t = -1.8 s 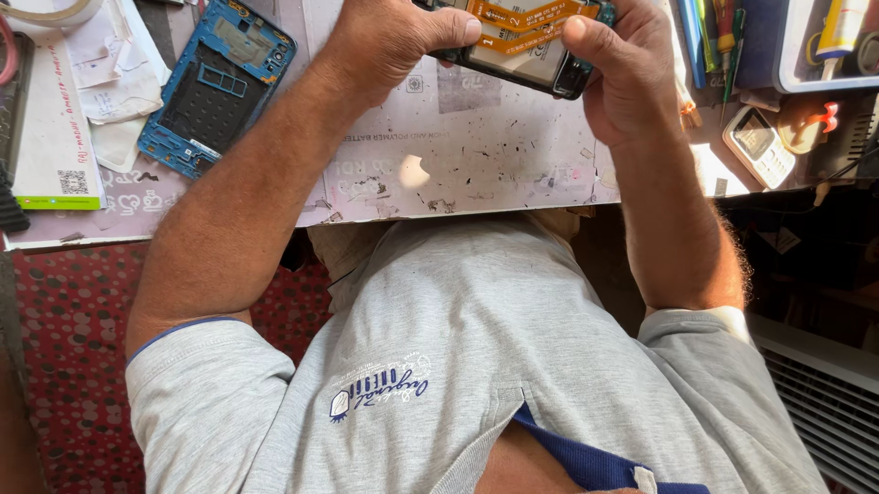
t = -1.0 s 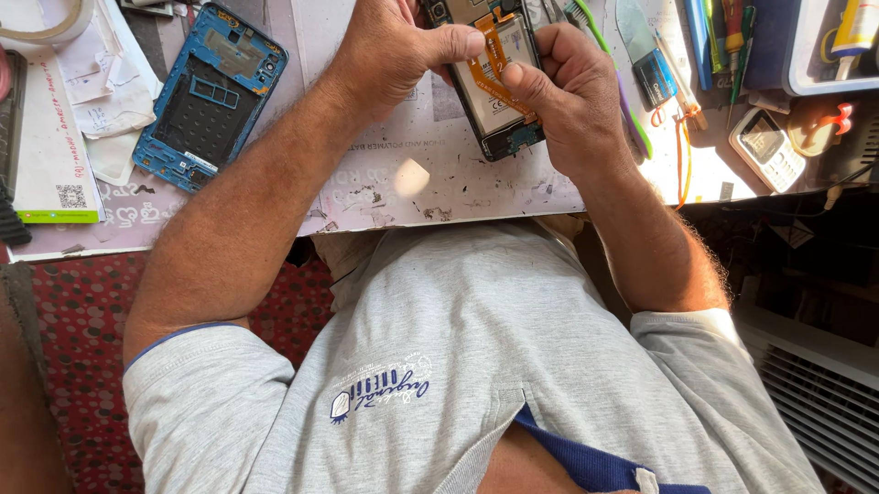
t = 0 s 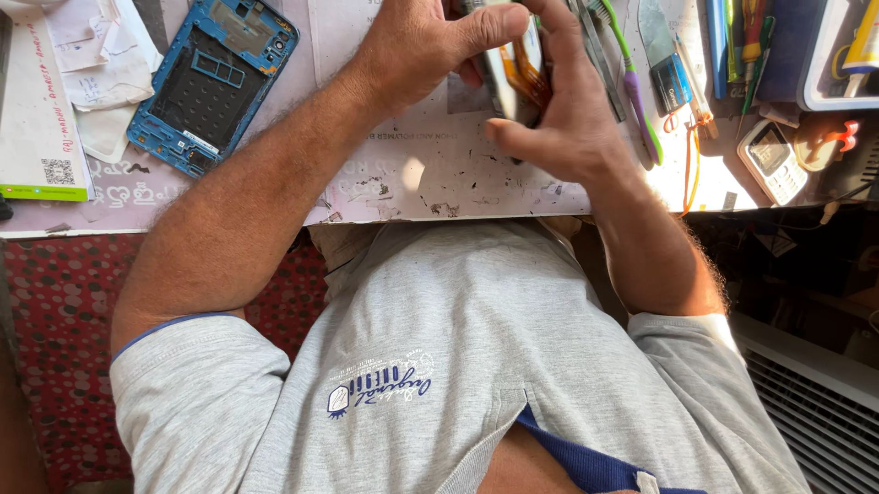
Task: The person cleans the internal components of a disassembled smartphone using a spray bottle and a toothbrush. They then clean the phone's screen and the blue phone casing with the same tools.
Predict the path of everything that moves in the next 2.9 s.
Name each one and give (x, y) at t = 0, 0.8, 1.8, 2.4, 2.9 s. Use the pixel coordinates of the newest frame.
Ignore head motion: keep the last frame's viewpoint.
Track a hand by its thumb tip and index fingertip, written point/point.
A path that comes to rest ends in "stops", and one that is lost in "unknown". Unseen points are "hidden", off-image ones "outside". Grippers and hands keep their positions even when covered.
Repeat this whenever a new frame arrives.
disassembled smartphone with orange flex cables: (514, 66) (534, 109) (492, 53) (477, 63) (474, 69)
left hand: (513, 24)/(504, 26) (519, 102)/(528, 12) (485, 38)/outside (460, 37)/outside (456, 49)/(491, 1)
right hand: (488, 128)/outside (548, 162)/(514, 68) (499, 120)/outside (499, 116)/(528, 29) (495, 117)/(518, 32)

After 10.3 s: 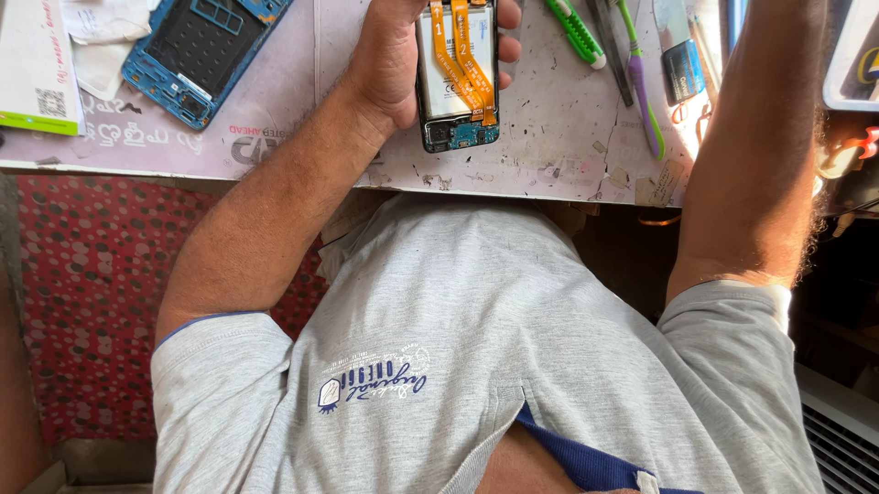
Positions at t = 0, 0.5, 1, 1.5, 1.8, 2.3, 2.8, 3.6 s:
disassembled smartphone with orange flex cables: (457, 52) (450, 33) (456, 47) (464, 54) (466, 52) (466, 56) (468, 48) (477, 56)
clear spray bottle: hidden (620, 176) (572, 160) (559, 184) (562, 181) (570, 179) (641, 122) (570, 60)
left hand: outside outside outside outside/(480, 2) outside/(481, 1) outside/(483, 2) outside outside/(528, 7)

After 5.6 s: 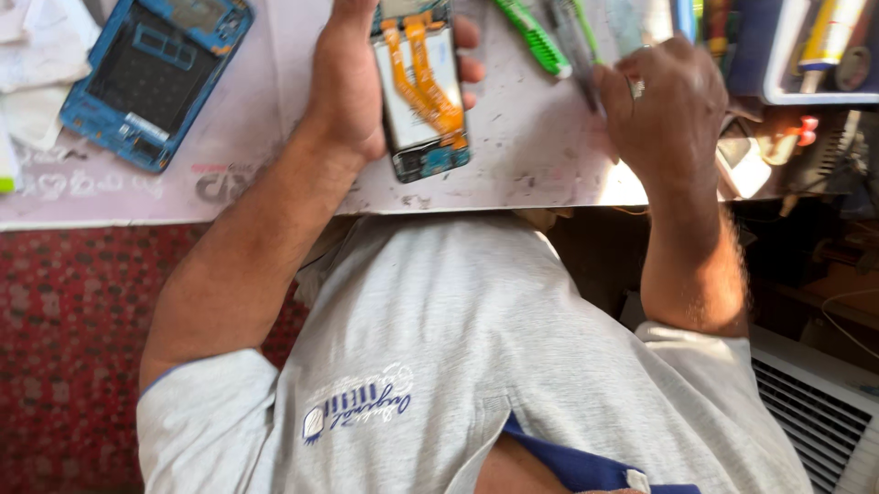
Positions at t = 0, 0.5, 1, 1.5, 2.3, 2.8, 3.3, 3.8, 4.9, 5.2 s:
disassembled smartphone with orange flex cables: (418, 82) (408, 84) (399, 84) (401, 84) (405, 78) (407, 79) (403, 79) (414, 86) stops
green and purple toothbrush: (602, 66) (538, 130) (518, 147) (511, 169) (528, 139) (555, 117) (512, 107) (506, 94) (492, 67) (494, 62)
left hand: outside/(453, 12) (336, 4)/(423, 26) (320, 16)/(411, 36) (317, 8)/(412, 31) (323, 9)/(418, 27) outside/(426, 10) outside (352, 3)/(441, 5) (357, 7)/(455, 32) (358, 9)/(456, 32)
right hand: (638, 64)/(654, 67) (555, 141)/(552, 128) (513, 164)/(505, 154) (512, 168)/(504, 160) (524, 151)/(515, 143) (544, 133)/(539, 127) (513, 121)/(507, 110) (509, 105)/(503, 92) (494, 90)/(488, 73) (492, 86)/(489, 67)

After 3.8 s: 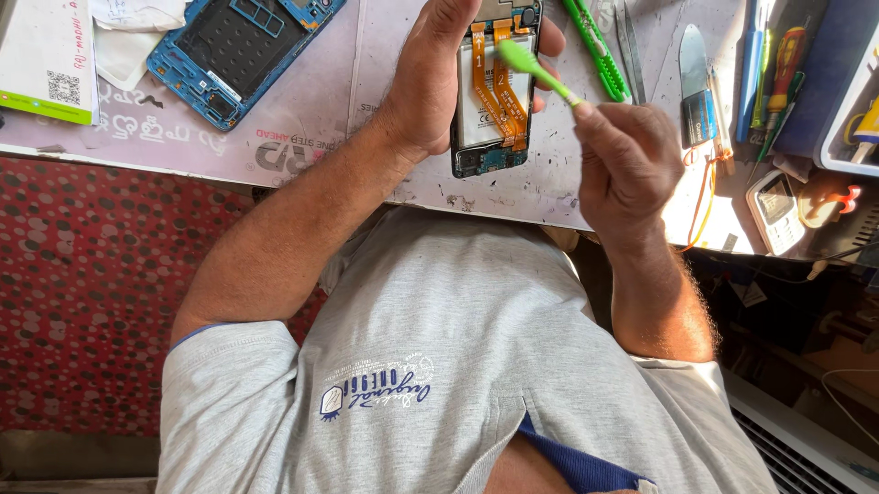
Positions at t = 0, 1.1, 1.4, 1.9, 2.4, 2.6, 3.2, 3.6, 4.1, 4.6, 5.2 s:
disassembled smartphone with orange flex cables: (496, 82) (501, 85) (501, 88) (498, 89) (496, 76) (495, 67) (509, 59) (517, 49) (513, 40) (520, 47) (522, 49)
green and purple toothbrush: (580, 106) (574, 77) (578, 73) (575, 71) (578, 54) (584, 47) (602, 38) (591, 52) (614, 41) (610, 45) (586, 53)
left hand: outside/(537, 8) outside/(546, 37) outside/(548, 37) (487, 14)/(546, 39) outside/(541, 19) outside/(547, 12) outside/(570, 7) outside/(572, 6) outside outside outside/(579, 10)
right hand: (577, 117)/(579, 104) (567, 100)/(569, 83) (568, 96)/(573, 77) (565, 95)/(574, 73) (579, 75)/(573, 63) (582, 67)/(571, 57) (600, 65)/(596, 45) (601, 76)/(595, 57) (615, 63)/(615, 41) (611, 68)/(612, 52) (599, 69)/(599, 54)

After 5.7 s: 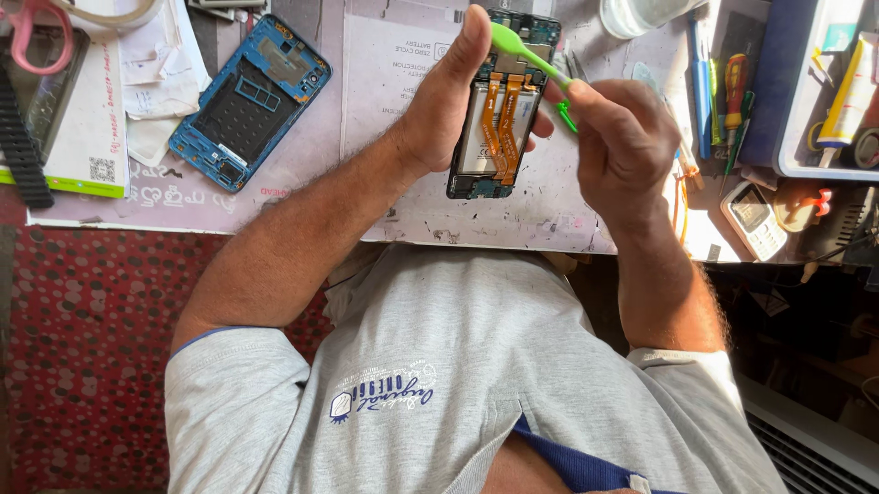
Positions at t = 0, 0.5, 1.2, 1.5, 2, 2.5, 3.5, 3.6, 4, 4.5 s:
green and purple toothbrush: (569, 85) (574, 76) (591, 83) (586, 79) (606, 78) (577, 97) stops
left hand: (464, 28)/(552, 74) (460, 29)/(552, 67) (465, 27)/(554, 61) (465, 28)/(548, 62) (469, 33)/(550, 52) (473, 30)/(547, 52) (483, 39)/(552, 58) (484, 45)/(553, 61) (494, 65)/(550, 72) (506, 77)/(549, 76)

